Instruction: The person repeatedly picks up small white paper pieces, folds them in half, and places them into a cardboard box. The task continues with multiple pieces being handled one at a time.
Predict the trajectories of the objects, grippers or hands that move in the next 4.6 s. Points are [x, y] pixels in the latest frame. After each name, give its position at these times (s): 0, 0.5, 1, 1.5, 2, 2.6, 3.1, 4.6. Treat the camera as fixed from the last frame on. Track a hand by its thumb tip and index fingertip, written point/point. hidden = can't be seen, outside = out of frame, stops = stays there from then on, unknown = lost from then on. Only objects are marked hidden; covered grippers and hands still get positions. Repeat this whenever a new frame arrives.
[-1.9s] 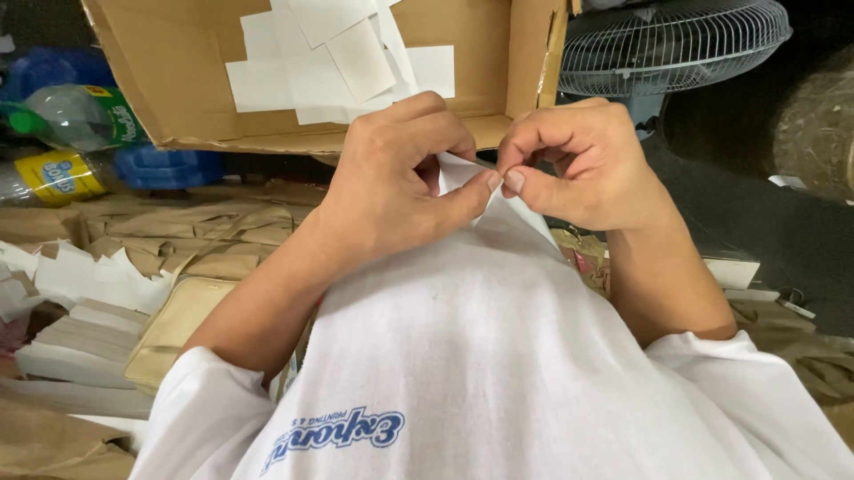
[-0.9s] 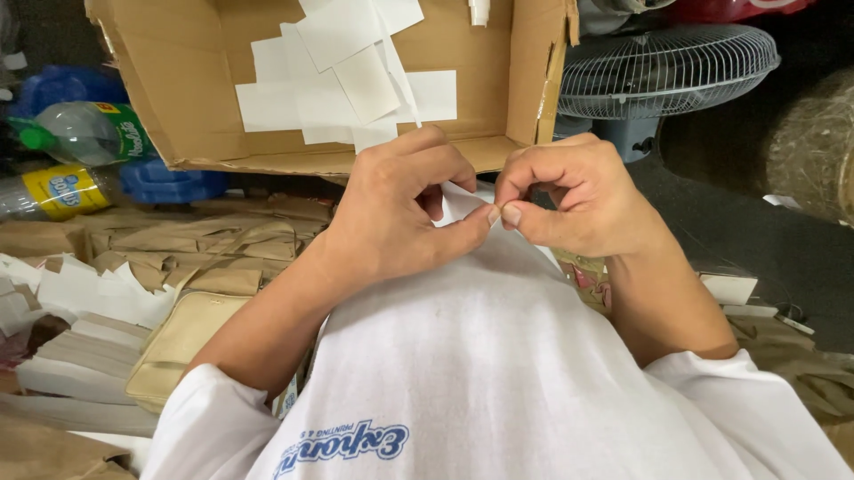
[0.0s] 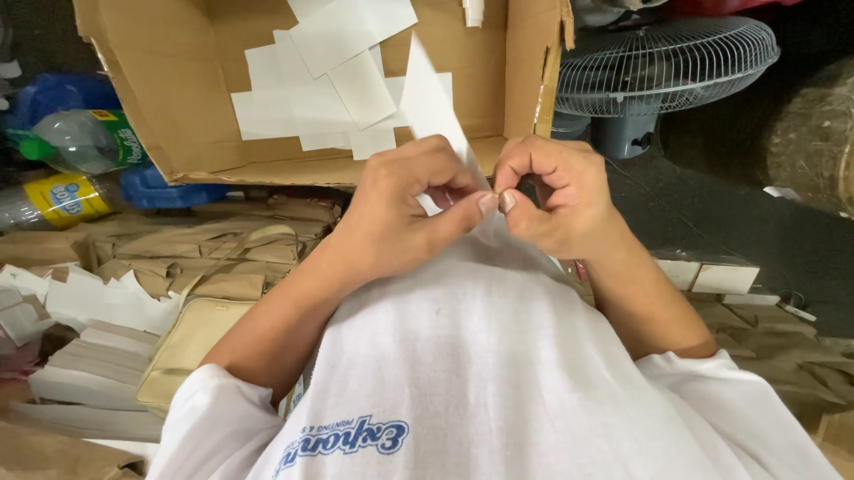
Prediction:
open cardboard box: [328, 80] [328, 80] [328, 80] [328, 80] [351, 118] [372, 130] [383, 126] [373, 129]
white adhesive paper strip: [438, 120] [500, 126] [497, 105] [494, 86] [439, 104] [398, 138] [422, 131] [350, 122]
glossy backing paper: hidden [406, 191] [226, 205] [321, 69] hidden hidden hidden hidden
left hand: [485, 203]/[466, 196] [334, 209]/[332, 214] [168, 268]/[164, 260] [288, 119]/[363, 148] [400, 177]/[393, 176] [340, 210]/[336, 190] [331, 194]/[340, 183] [311, 221]/[317, 215]
right hand: [501, 195]/[508, 193] [572, 100]/[561, 117] [502, 24]/outside [464, 104]/[470, 75] [441, 113]/[437, 110] [402, 152]/[395, 155] [425, 149]/[415, 150] [348, 110]/[341, 106]

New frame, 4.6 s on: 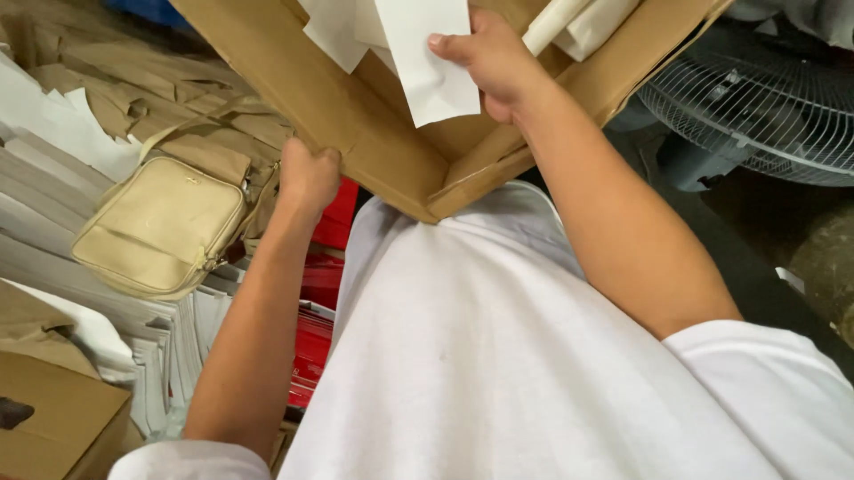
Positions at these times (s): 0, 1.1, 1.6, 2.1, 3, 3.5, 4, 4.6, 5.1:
open cardboard box: [447, 67] [430, 22] [421, 27] [409, 19] [410, 21] [413, 20] [410, 14] stops
white adhesive paper strip: [427, 53] [316, 75] [318, 84] [313, 78] [320, 82] [322, 86] [320, 89] [315, 86] [309, 76]
left hand: [334, 150]/[342, 143] [318, 149]/[322, 138] [313, 148]/[319, 143] [309, 148]/[312, 139] [308, 148]/[312, 139] [312, 150]/[317, 148] [321, 152]/[322, 143] stops
right hand: [433, 40]/[423, 24] [334, 84]/[351, 99] [332, 94]/[354, 89] [327, 92]/[370, 103] [353, 99]/[382, 126] [351, 113]/[390, 124] [322, 85]/[301, 51] [322, 93]/[322, 75] [345, 114]/[332, 99]

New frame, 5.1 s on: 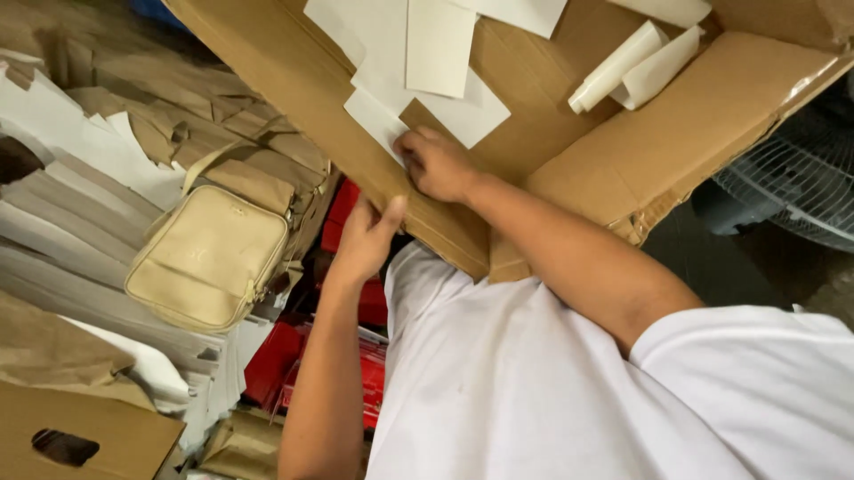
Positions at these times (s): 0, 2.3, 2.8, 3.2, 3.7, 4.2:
open cardboard box: [507, 93] [538, 155] stops
white adhesive paper strip: [390, 133] [523, 207] hidden hidden hidden hidden
white adhesive paper strip: [518, 13] hidden outside outside hidden outside
left hand: [388, 198]/[390, 185] [464, 238]/[461, 202] [617, 354]/[637, 351] [554, 432]/[561, 419] [526, 438]/[532, 424] [511, 456]/[520, 447]

